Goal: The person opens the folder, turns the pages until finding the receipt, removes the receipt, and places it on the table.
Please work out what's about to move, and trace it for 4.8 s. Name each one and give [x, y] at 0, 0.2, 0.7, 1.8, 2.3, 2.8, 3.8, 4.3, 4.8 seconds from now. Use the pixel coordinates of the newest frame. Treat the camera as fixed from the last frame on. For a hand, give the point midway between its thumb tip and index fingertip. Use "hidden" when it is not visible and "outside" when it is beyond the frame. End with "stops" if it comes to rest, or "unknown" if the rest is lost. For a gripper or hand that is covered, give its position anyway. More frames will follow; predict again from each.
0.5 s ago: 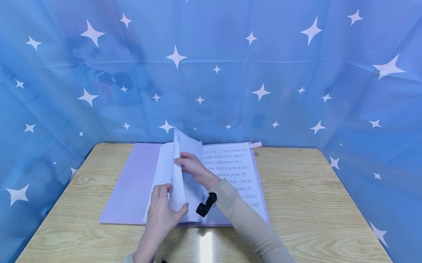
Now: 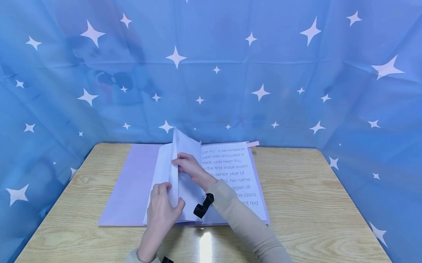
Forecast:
white printed page: [185, 175] [184, 176] [178, 177] [177, 180] stops
left hand: [180, 194] [175, 195] [161, 193] [156, 202] [156, 206] stops
right hand: [179, 162] [179, 163] [178, 161] [205, 155] [221, 150] [234, 147] [253, 141] stops

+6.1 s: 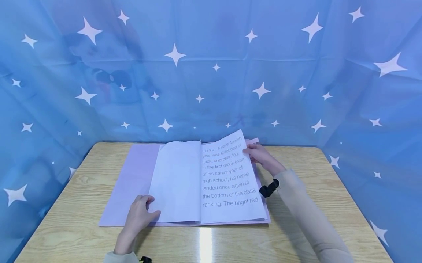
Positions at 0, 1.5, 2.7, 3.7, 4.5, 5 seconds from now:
white printed page: [229, 178] [222, 174] [202, 169] [185, 172] [178, 175] [177, 176]
left hand: [161, 208] [161, 208] [161, 208] [160, 207] [157, 196] [162, 196]
right hand: [248, 150] [231, 157] [206, 152] [184, 158] [176, 164] [172, 166]

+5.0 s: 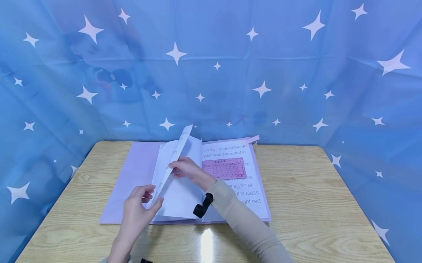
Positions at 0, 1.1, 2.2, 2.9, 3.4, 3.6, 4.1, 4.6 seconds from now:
left hand: [162, 195] [152, 196] [154, 204] [156, 207] stops
right hand: [173, 165] [182, 163] [222, 156] [247, 156] [246, 159] [245, 163] [241, 167] [241, 170]

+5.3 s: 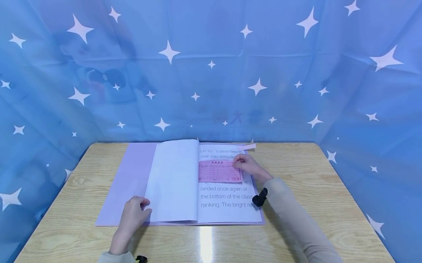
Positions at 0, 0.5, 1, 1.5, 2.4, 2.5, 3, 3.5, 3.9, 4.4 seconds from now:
pink paper receipt: [220, 172] [226, 170] [236, 170] [245, 168] [272, 172] [276, 174] [290, 179] [291, 183] stops
right hand: [238, 165] [244, 162] [255, 161] [264, 160] [292, 167] [296, 168] [309, 174] [309, 176] stops

